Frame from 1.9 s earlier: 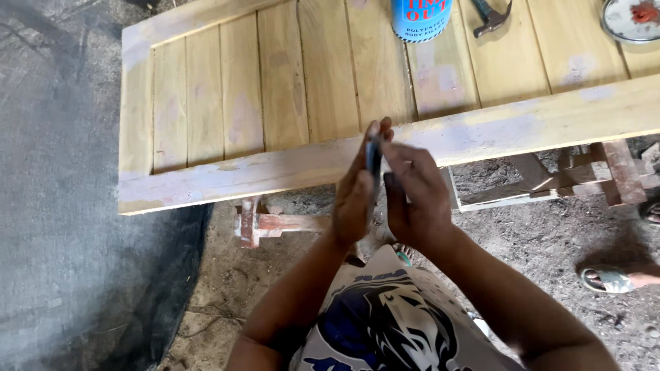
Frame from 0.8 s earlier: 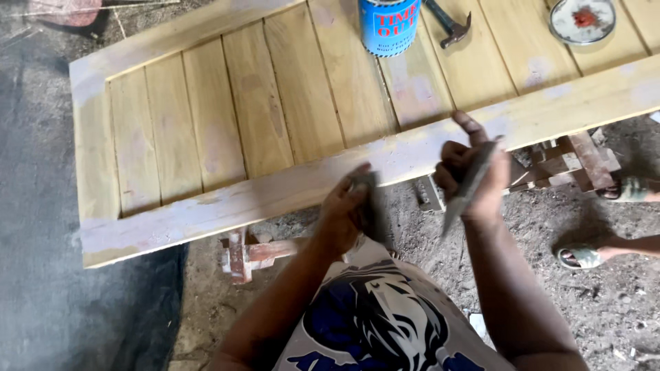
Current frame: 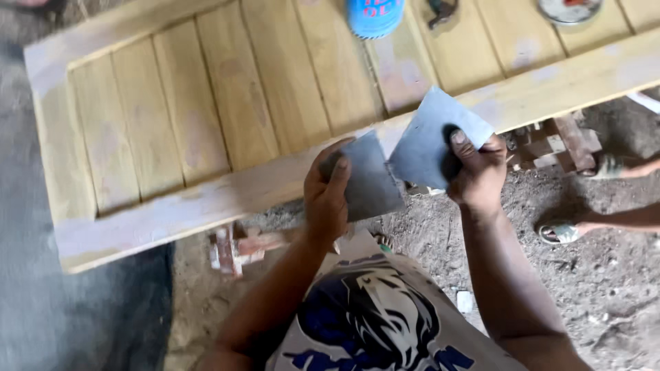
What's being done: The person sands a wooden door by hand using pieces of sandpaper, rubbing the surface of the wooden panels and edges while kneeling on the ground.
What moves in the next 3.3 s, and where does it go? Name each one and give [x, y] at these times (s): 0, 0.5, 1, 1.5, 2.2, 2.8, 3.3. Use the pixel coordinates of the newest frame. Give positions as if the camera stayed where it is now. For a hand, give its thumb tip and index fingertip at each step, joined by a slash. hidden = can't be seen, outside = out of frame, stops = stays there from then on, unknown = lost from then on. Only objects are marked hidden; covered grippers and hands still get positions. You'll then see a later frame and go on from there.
small gray metal scraper plate: [363, 177] [330, 154] [333, 209] [310, 201] [312, 119] stops
large gray metal scraper plate: [438, 139] [407, 180] [470, 208] [419, 200] hidden hidden hidden
left hand: [343, 163]/[350, 145] [306, 149]/[311, 132] [317, 190]/[318, 204] [301, 194]/[300, 193] [410, 217]/[405, 221] [438, 234]/[421, 196] [434, 211]/[431, 231]
right hand: [455, 132]/[452, 139] [418, 202]/[406, 192] [458, 176]/[451, 166] [419, 206]/[415, 202] [382, 251]/[389, 255] [380, 232]/[380, 231] [366, 256]/[354, 255]

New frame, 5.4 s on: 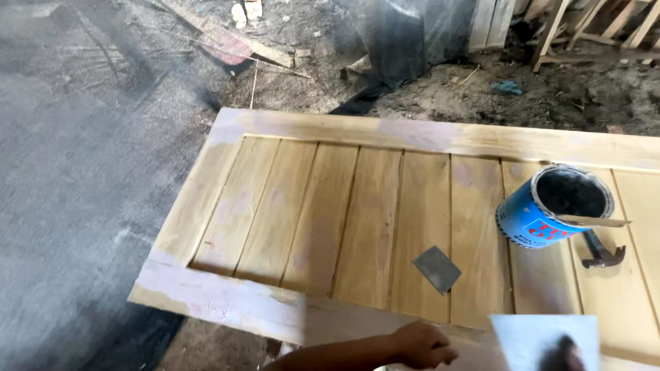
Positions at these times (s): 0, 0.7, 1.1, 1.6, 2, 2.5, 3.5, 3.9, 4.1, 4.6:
small gray metal scraper plate: [437, 269] [437, 269] [437, 269] [437, 269] [437, 269] [438, 288] [430, 278] [427, 283] [429, 278] [432, 270]
large gray metal scraper plate: [544, 345] [540, 352] [475, 338] [506, 348] [474, 357] [475, 365] [485, 333] [456, 304] [451, 290] [451, 287]
left hand: [453, 354]/[450, 358] outside [495, 368]/[506, 330] [453, 298]/[451, 293] [476, 320]/[478, 318] [443, 294]/[443, 290] [426, 289]/[435, 264] [418, 284]/[423, 264] [418, 282]/[424, 262] [421, 280]/[427, 259]
right hand: [481, 364]/[485, 346] [557, 352]/[562, 350] [501, 344]/[483, 323] [540, 343]/[522, 330] [496, 339]/[483, 340] [478, 354]/[476, 348] [490, 328]/[491, 328] [456, 289]/[453, 278] [458, 290]/[450, 279] [448, 278]/[444, 272]

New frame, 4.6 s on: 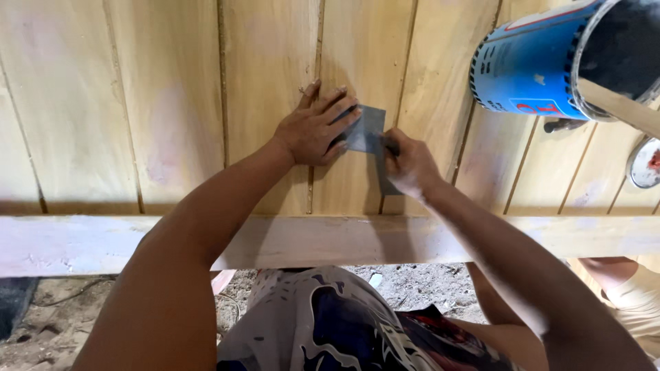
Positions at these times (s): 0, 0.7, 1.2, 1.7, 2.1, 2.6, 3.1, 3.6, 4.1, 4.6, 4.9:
small gray metal scraper plate: [361, 129] [363, 114] [371, 120] [370, 158] [371, 159] [396, 156] [405, 153] [402, 152] [414, 133] [410, 141] [402, 122]
large gray metal scraper plate: [387, 164] [373, 145] [422, 170] [425, 211] [456, 212] [446, 198] [434, 187] [429, 187] [416, 161] [433, 178] [416, 163]
left hand: [344, 147]/[356, 112] [342, 138]/[351, 112] [354, 146]/[364, 108] [368, 179]/[377, 150] [370, 173]/[377, 131] [411, 155]/[425, 141] [394, 165]/[406, 127] [393, 163]/[407, 129] [395, 146]/[417, 121] [405, 150]/[407, 112] [397, 153]/[413, 130]
right hand: [385, 151]/[379, 139] [374, 133]/[371, 120] [415, 163]/[423, 149] [424, 201]/[427, 192] [455, 200]/[460, 188] [448, 188]/[457, 180] [429, 177]/[439, 162] [425, 178]/[430, 171] [416, 151]/[424, 139] [434, 164]/[438, 152] [418, 152]/[422, 144]

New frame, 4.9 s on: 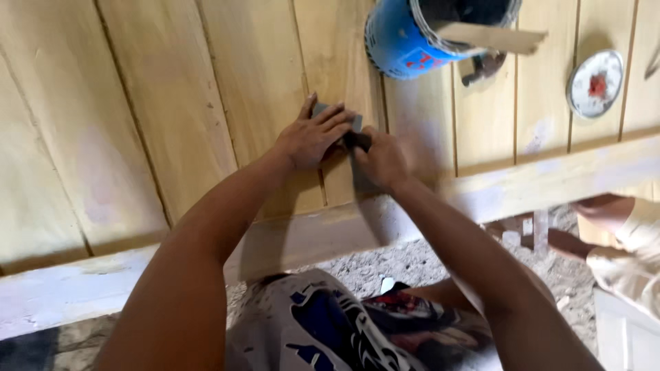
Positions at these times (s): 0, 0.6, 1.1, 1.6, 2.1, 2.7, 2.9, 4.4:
small gray metal scraper plate: [339, 123] [352, 152] [349, 125] [340, 124] [353, 174] [354, 145] [354, 138] [358, 139]
large gray metal scraper plate: [360, 159] [367, 171] [367, 157] [358, 144] [383, 180] [375, 164] [372, 160] [369, 158]
left hand: [341, 152]/[352, 128] [341, 154]/[352, 119] [335, 149]/[339, 111] [337, 143]/[337, 104] [355, 182]/[347, 142] [340, 160]/[364, 130] [343, 155]/[362, 121] [350, 149]/[371, 107]
right hand: [359, 148]/[362, 139] [366, 157]/[372, 142] [363, 146]/[370, 137] [360, 132]/[372, 122] [379, 168]/[387, 158] [373, 151]/[379, 147] [368, 147]/[376, 143] [369, 140]/[379, 138]

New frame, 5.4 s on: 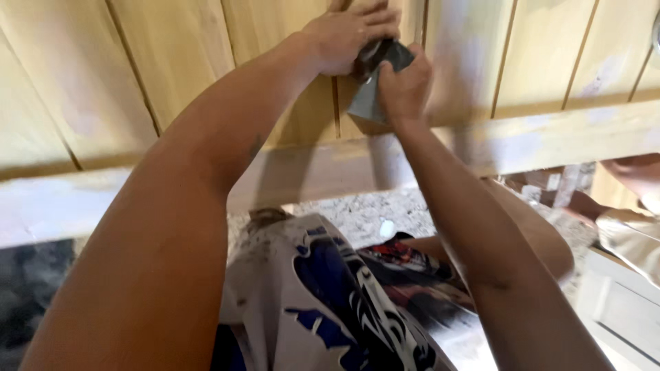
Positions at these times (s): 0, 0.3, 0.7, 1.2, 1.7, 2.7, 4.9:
small gray metal scraper plate: [370, 56] [362, 69] [362, 69] [385, 65] [405, 62] [383, 16] hidden
large gray metal scraper plate: [378, 82] [383, 67] [387, 80] [366, 61] [449, 80] [382, 44] [354, 53]
left hand: [355, 68]/[391, 34] [340, 18]/[338, 10] [331, 58]/[342, 38] [330, 51]/[337, 35] [377, 57]/[403, 28] [415, 16]/outside unknown
right hand: [383, 64]/[395, 58] [386, 45]/[397, 33] [393, 65]/[405, 59] [367, 45]/[384, 40] [439, 63]/[453, 50] [388, 26]/[393, 12] outside

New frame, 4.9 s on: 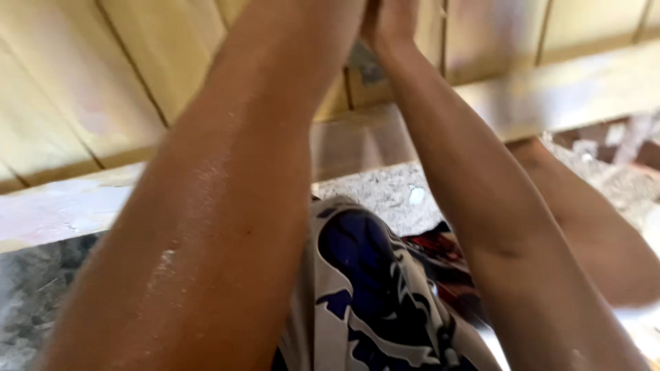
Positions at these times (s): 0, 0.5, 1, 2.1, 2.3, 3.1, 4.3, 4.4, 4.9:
small gray metal scraper plate: hidden hidden [385, 36] [400, 50] [397, 45] [397, 42] [376, 63] stops
large gray metal scraper plate: [366, 61] [384, 48] [436, 56] [430, 67] [424, 39] [414, 26] [422, 43] [426, 79] [416, 50]
right hand: outside [393, 28]/[397, 14] [436, 41]/[435, 32] [441, 49]/[448, 37] [433, 14]/outside outside [430, 33]/[443, 30] [429, 47]/[440, 42] [420, 36]/[453, 16]

